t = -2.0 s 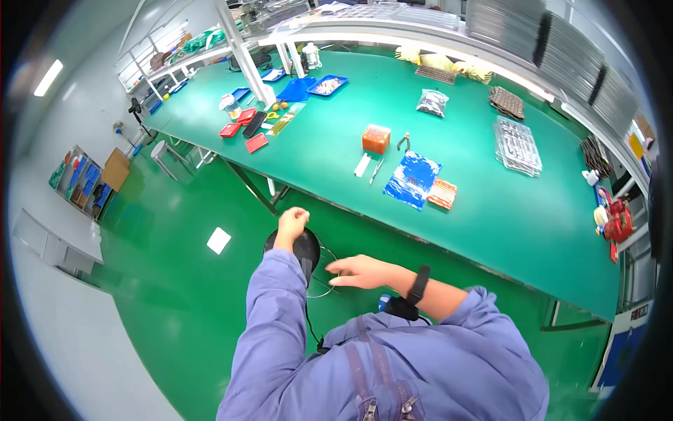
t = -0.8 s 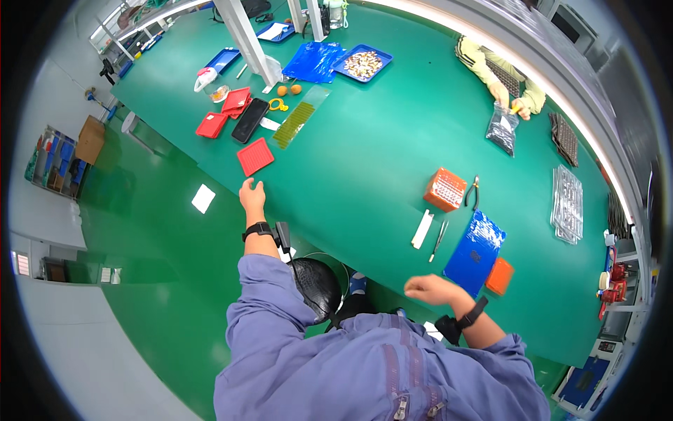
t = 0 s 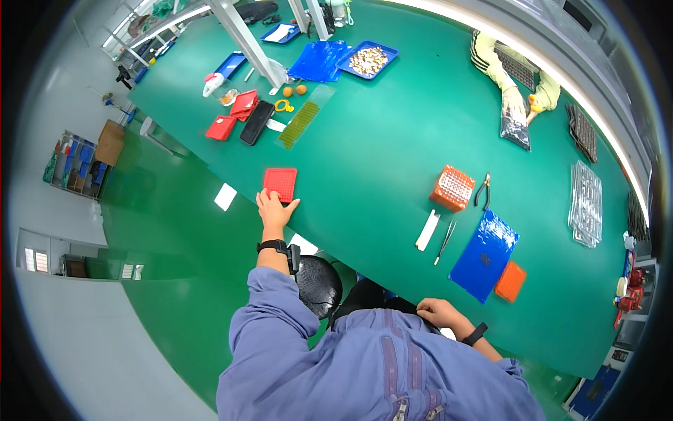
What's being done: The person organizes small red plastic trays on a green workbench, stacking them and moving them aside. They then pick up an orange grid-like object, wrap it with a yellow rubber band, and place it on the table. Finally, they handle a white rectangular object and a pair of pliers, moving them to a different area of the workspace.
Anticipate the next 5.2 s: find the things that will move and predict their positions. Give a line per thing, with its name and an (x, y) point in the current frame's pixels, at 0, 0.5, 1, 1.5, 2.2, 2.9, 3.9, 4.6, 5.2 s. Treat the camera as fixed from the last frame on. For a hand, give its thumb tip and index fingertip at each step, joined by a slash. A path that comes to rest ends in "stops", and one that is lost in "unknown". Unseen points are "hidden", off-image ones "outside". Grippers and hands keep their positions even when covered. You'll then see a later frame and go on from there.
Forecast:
red plastic tray: (280, 184) (277, 179) (210, 125) (217, 123) (215, 120) (207, 108) stops
red plastic tray with white bits: (245, 103) (245, 103) (245, 103) (245, 103) (245, 103) (248, 102) (234, 103) (279, 160) (279, 160)
left hand: (297, 202)/(278, 197) (292, 195)/(268, 187) (226, 141)/(209, 134) (232, 145)/(214, 129) (233, 145)/(215, 127) (259, 114)/(241, 107) (237, 110)/(225, 102) (249, 124)/(236, 110) (243, 111)/(231, 103)
right hand: (420, 313)/(420, 312) (421, 314)/(420, 312) (422, 316)/(427, 317) (412, 309)/(416, 311) (407, 310)/(411, 312) (396, 304)/(400, 307) (391, 302)/(395, 310) stops

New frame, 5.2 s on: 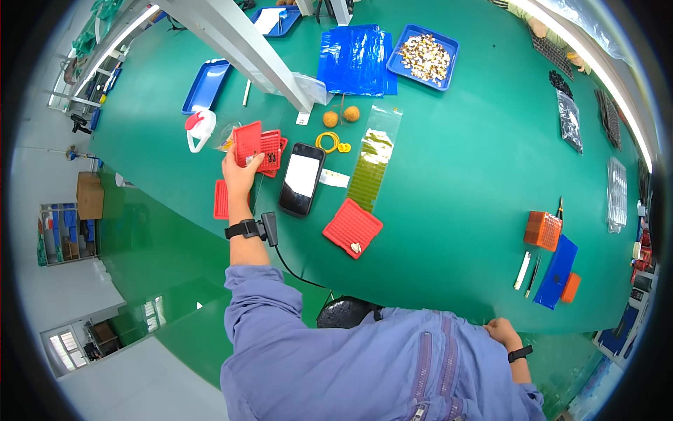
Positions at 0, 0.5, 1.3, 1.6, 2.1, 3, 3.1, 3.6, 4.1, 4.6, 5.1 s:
red plastic tray with white label: (247, 142) (244, 142) (246, 133) (240, 135) (351, 219) (355, 229) stops
red plastic tray with dark bits: (269, 151) (269, 151) (269, 151) (269, 151) (269, 151) (265, 146) (263, 145) (234, 153) (230, 164) (250, 154) (265, 150)
left hand: (262, 155)/(235, 145) (263, 159)/(229, 138) (274, 143)/(261, 138) (270, 146)/(249, 138) (353, 247)/(335, 216) (284, 159)/(248, 148) (281, 158)/(245, 146) (251, 168)/(218, 150) (245, 181)/(216, 162) (263, 173)/(236, 151) (279, 167)/(251, 145)

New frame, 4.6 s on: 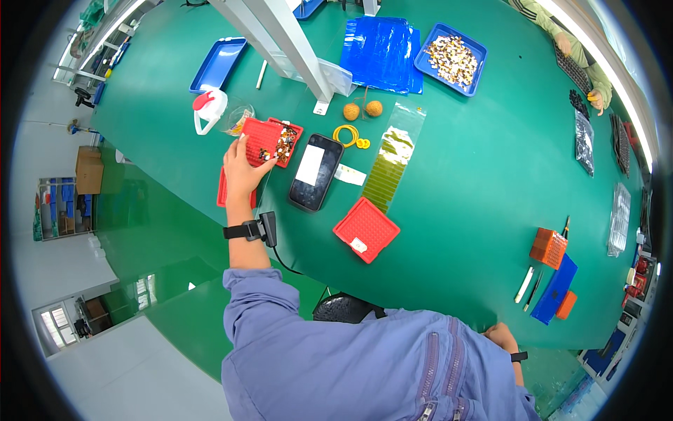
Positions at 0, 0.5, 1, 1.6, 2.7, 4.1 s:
red plastic tray with white label: (367, 229) (367, 229) (367, 229) (367, 229) (346, 222) (249, 211)
red plastic tray with dark bits: (261, 141) (277, 137) stops
left hand: (272, 162)/(245, 136) (290, 156)/(262, 131) (293, 157)/(265, 131) (291, 160)/(280, 138) (349, 246)/(329, 212) (258, 214)/(248, 205)
right hand: (483, 334)/(487, 339) (483, 335)/(487, 339) (486, 334)/(486, 339) (486, 333)/(486, 338) (483, 329)/(486, 332) (483, 320)/(489, 319)

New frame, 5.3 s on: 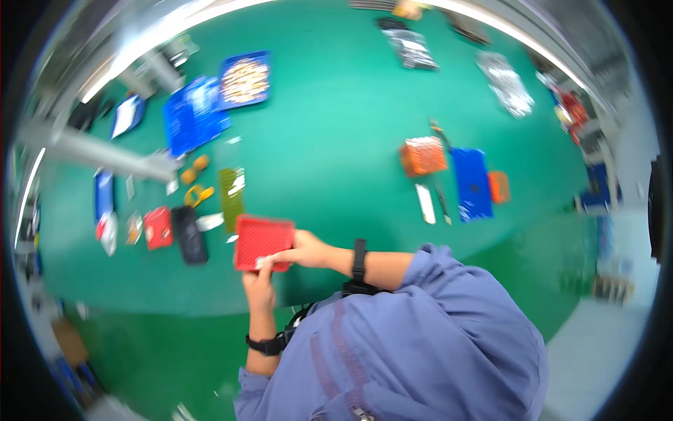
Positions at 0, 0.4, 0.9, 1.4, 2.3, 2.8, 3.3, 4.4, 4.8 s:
red plastic tray with white label: (264, 243) (150, 225) (149, 200) stops
orange grid tray: (498, 186) (498, 186) (498, 186) (498, 186) (498, 186) (488, 184) (495, 187) (450, 174) (440, 172)
left hand: (267, 260)/(258, 247) (152, 238)/(146, 236) (149, 206)/(145, 208) (144, 206)/(142, 204) (211, 219)/(209, 209) (424, 222)/(420, 212) (409, 216)/(404, 208) (440, 185)/(438, 175) (421, 176)/(424, 173)
right hand: (275, 262)/(267, 247) (308, 248)/(299, 216) (314, 250)/(306, 218) (309, 250)/(301, 218) (423, 246)/(423, 239) (487, 189)/(499, 186) (485, 195)/(502, 181) (444, 201)/(462, 163) (446, 192)/(442, 150)

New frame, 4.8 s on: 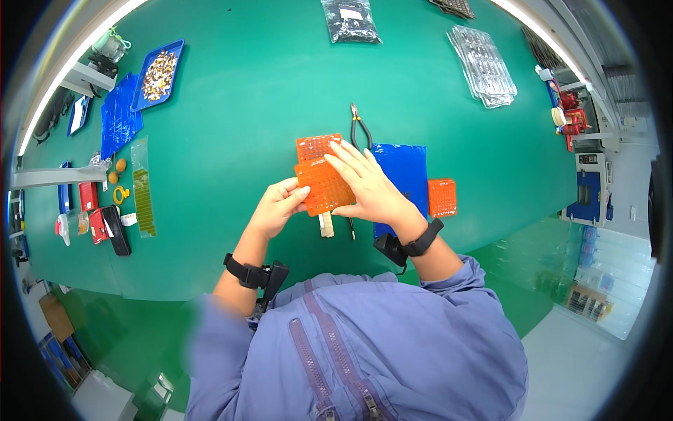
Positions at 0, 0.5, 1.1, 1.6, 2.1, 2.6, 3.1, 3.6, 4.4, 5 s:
orange grid tray: (325, 185) (325, 157) stops
stack of orange grid trays: (318, 149) (318, 149) (318, 149) (318, 149) (318, 149) (318, 149) (318, 149) (311, 163) (317, 161) (321, 163)
left hand: (306, 187)/(317, 181) (279, 173)/(284, 171) (309, 179)/(297, 171) (312, 178)/(301, 168) (314, 178)/(305, 169) (319, 179)/(307, 169) (317, 180)/(306, 170) (316, 181)/(302, 161) (310, 179)/(300, 166) (308, 180)/(289, 158)
right hand: (341, 208)/(333, 156) (335, 182)/(325, 140) (333, 182)/(320, 140) (332, 184)/(321, 140) (330, 172)/(328, 133) (334, 173)/(331, 133) (336, 182)/(328, 132) (339, 185)/(319, 133) (337, 172)/(347, 123) (333, 170)/(344, 149)

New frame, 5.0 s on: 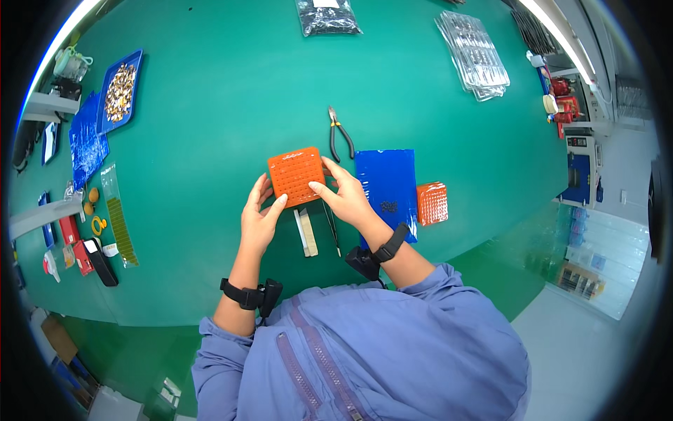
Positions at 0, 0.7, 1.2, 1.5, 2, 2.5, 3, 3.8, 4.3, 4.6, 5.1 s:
orange grid tray: (298, 176) (299, 175) (305, 181) (311, 202) (299, 175) (301, 174) (303, 173) (316, 165) (314, 162) (305, 167) (281, 204)
stack of orange grid trays: (298, 180) (286, 175) (286, 175) (286, 175) (286, 175) (286, 175) (286, 175) (300, 174) (299, 170) (297, 175) (276, 217)
left hand: (285, 198)/(264, 173) (294, 207)/(289, 150) (313, 206)/(298, 169) (321, 237)/(307, 199) (276, 223)/(262, 205) (288, 198)/(277, 186) (288, 196)/(271, 181) (300, 180)/(287, 173) (299, 178)/(289, 170) (290, 182)/(282, 172) (269, 220)/(264, 186)
right hand: (312, 186)/(323, 159) (326, 204)/(347, 162) (302, 213)/(326, 159) (313, 226)/(327, 173) (318, 195)/(293, 158) (318, 193)/(292, 158) (311, 179)/(319, 141) (315, 158)/(318, 159) (310, 153)/(317, 156) (301, 157)/(311, 155) (280, 194)/(286, 184)

